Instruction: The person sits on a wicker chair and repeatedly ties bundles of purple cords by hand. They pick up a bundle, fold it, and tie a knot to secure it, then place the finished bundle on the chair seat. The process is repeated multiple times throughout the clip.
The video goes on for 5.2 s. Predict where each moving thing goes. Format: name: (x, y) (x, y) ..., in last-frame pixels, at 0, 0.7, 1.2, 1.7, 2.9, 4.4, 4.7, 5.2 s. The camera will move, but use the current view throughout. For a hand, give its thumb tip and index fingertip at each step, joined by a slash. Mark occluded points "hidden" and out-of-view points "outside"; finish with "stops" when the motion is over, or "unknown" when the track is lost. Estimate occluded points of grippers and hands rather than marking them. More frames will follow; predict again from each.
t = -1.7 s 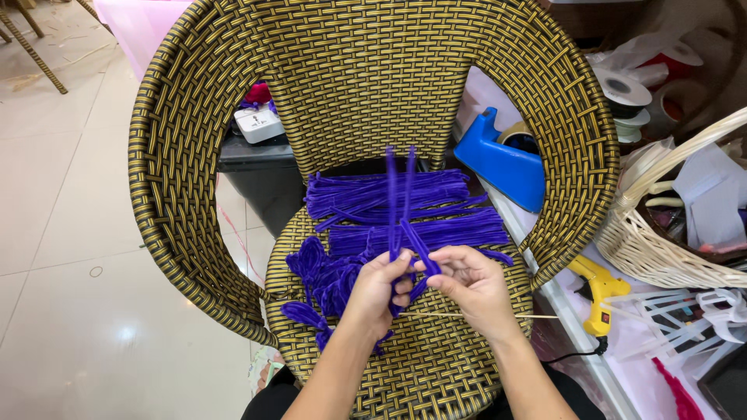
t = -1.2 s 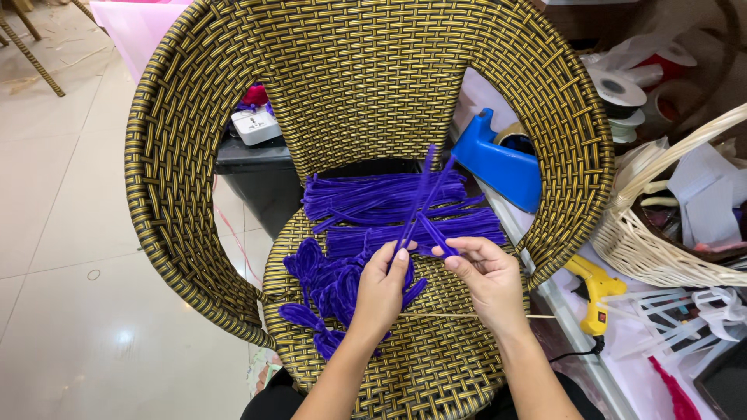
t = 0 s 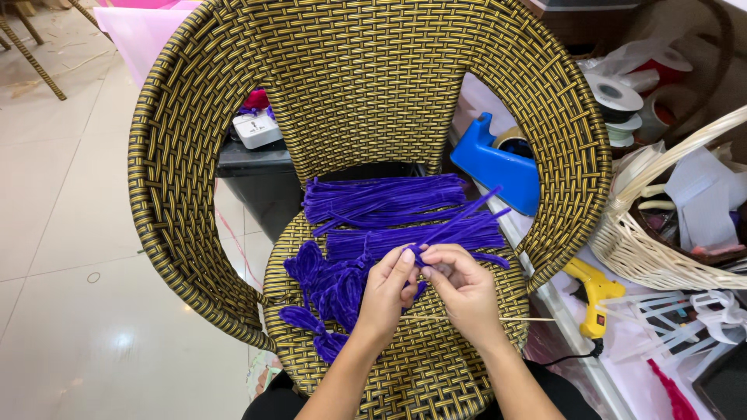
folded purple pipe cleaner bundle: (420, 251) (427, 260) (433, 269) (429, 271) (429, 264) (417, 257) (419, 257) (422, 268)
left hand: (409, 252)/(427, 243) (429, 266)/(431, 263) (427, 270)/(435, 288) (422, 273)/(436, 289) (431, 280)/(431, 257) (410, 255)/(420, 241) (419, 258)/(423, 250) (427, 264)/(433, 262)
right hand: (425, 267)/(424, 260) (448, 253)/(435, 244) (440, 259)/(431, 265) (437, 260)/(424, 261) (437, 259)/(434, 247) (420, 267)/(411, 259) (419, 269)/(410, 264) (432, 264)/(415, 249)

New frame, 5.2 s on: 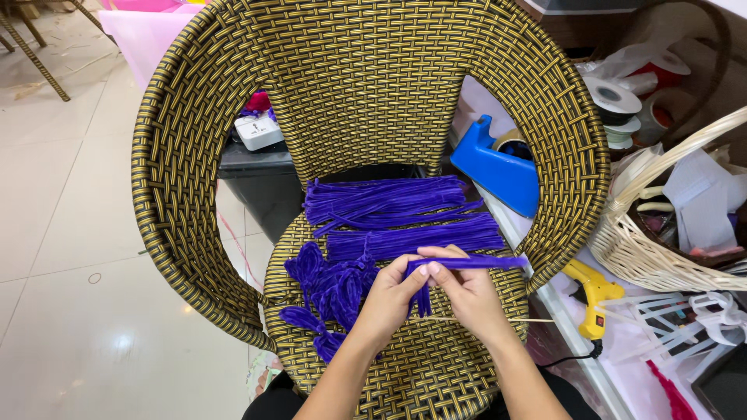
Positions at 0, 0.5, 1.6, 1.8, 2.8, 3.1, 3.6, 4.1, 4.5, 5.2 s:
folded purple pipe cleaner bundle: (421, 268) (431, 271) (433, 270) (435, 271) (443, 283) (433, 266) (434, 289) (425, 286) (430, 289) (431, 295)
left hand: (426, 265)/(433, 262) (432, 281)/(441, 269) (433, 279)/(430, 298) (436, 283)/(427, 304) (435, 299)/(440, 318) (425, 282)/(424, 277) (440, 296)/(442, 303) (437, 292)/(433, 302) (439, 294)/(438, 292) (440, 302)/(442, 307)
right hand: (432, 264)/(415, 250) (442, 259)/(431, 262) (439, 265)/(437, 274) (438, 265)/(437, 273) (433, 293)/(442, 297) (426, 269)/(429, 275) (434, 281)/(442, 287) (427, 270)/(435, 283) (431, 277)/(440, 286) (433, 284)/(443, 293)

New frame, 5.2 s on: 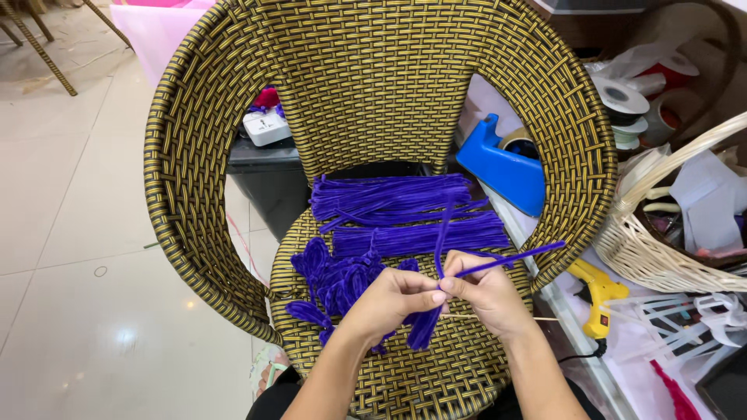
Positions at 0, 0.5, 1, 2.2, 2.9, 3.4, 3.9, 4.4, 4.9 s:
folded purple pipe cleaner bundle: (437, 292) (425, 271) (433, 282) (429, 275) (403, 273) (421, 286) (430, 276) stops
left hand: (446, 299)/(448, 304) (430, 279)/(426, 272) (420, 274)/(433, 266) (428, 268)/(426, 262) (388, 239)/(390, 245) (423, 270)/(414, 274) (428, 281)/(430, 269) (432, 278)/(433, 268) (428, 284)/(431, 268)
right hand: (440, 281)/(449, 290) (428, 262)/(431, 268) (433, 275)/(434, 276) (436, 258)/(434, 254) (423, 274)/(419, 266) (435, 270)/(435, 266) (434, 278)/(426, 269) (431, 278)/(427, 267) (436, 269)/(430, 268)

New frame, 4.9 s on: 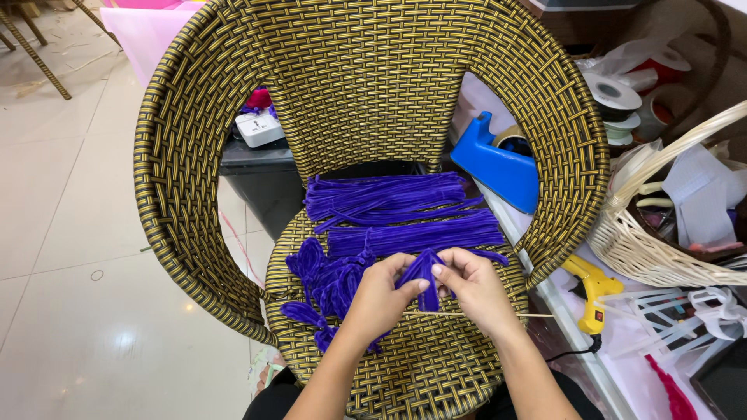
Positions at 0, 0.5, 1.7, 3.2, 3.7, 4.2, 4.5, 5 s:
right hand: (432, 267)/(426, 266) (431, 275)/(421, 263) (421, 285)/(421, 267) (428, 272)/(422, 287) (429, 279)/(423, 289) (432, 272)/(422, 273) (434, 270)/(423, 272) (426, 285)/(417, 287)

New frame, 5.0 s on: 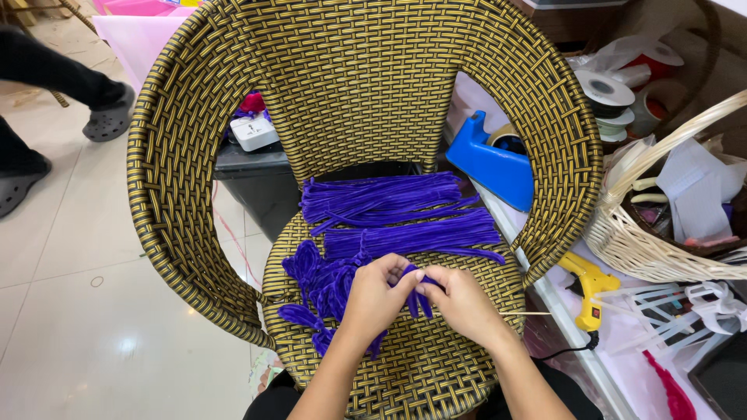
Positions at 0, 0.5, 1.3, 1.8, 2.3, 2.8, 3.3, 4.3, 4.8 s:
folded purple pipe cleaner bundle: (418, 287) (415, 287) (407, 241) (409, 250) (409, 253) (411, 255) (413, 257) (419, 263) (430, 264)
left hand: (418, 276)/(416, 275) (413, 283)/(413, 274) (410, 257)/(406, 254) (427, 258)/(422, 255) (424, 258)/(420, 258) (433, 271)/(427, 266) (428, 271)/(424, 264) (426, 269)/(425, 263) (424, 265)/(421, 257)
right hand: (422, 285)/(414, 287) (425, 284)/(416, 280) (420, 261)/(417, 251) (431, 261)/(425, 256) (428, 259)/(425, 258) (428, 258)/(424, 256) (427, 261)/(424, 259) (423, 264)/(417, 253) (442, 247)/(437, 243)

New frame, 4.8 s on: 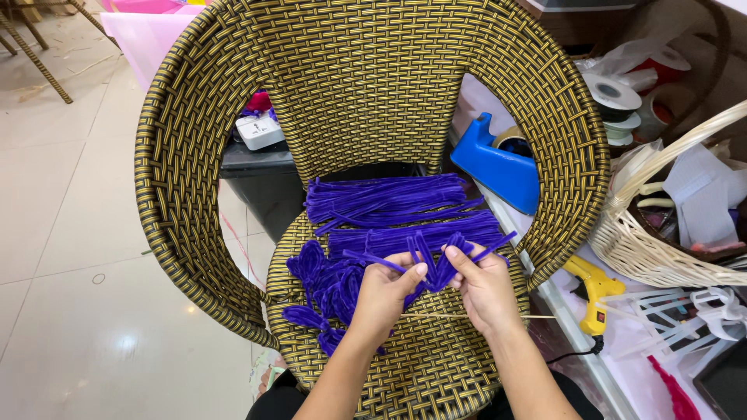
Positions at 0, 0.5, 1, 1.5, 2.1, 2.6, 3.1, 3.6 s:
folded purple pipe cleaner bundle: (434, 266) (431, 257) (418, 243) (396, 247) (409, 274) (420, 275) (419, 286) (414, 288)
thin wooden skewer: (459, 315) (459, 315) (459, 315) (464, 317) (494, 292) (477, 284) (471, 284) (501, 281)
left hand: (429, 267)/(425, 258) (373, 249)/(375, 220) (401, 255)/(405, 249) (388, 248)/(388, 239) (404, 260)/(398, 249) (424, 274)/(418, 278) (420, 273)/(424, 270) (395, 264)/(398, 265)
right hand: (447, 249)/(442, 245) (450, 250)/(446, 248) (428, 271)/(422, 265) (436, 319)/(425, 323) (447, 275)/(437, 269) (439, 268)/(431, 258) (434, 275)/(428, 274) (445, 282)/(440, 283)

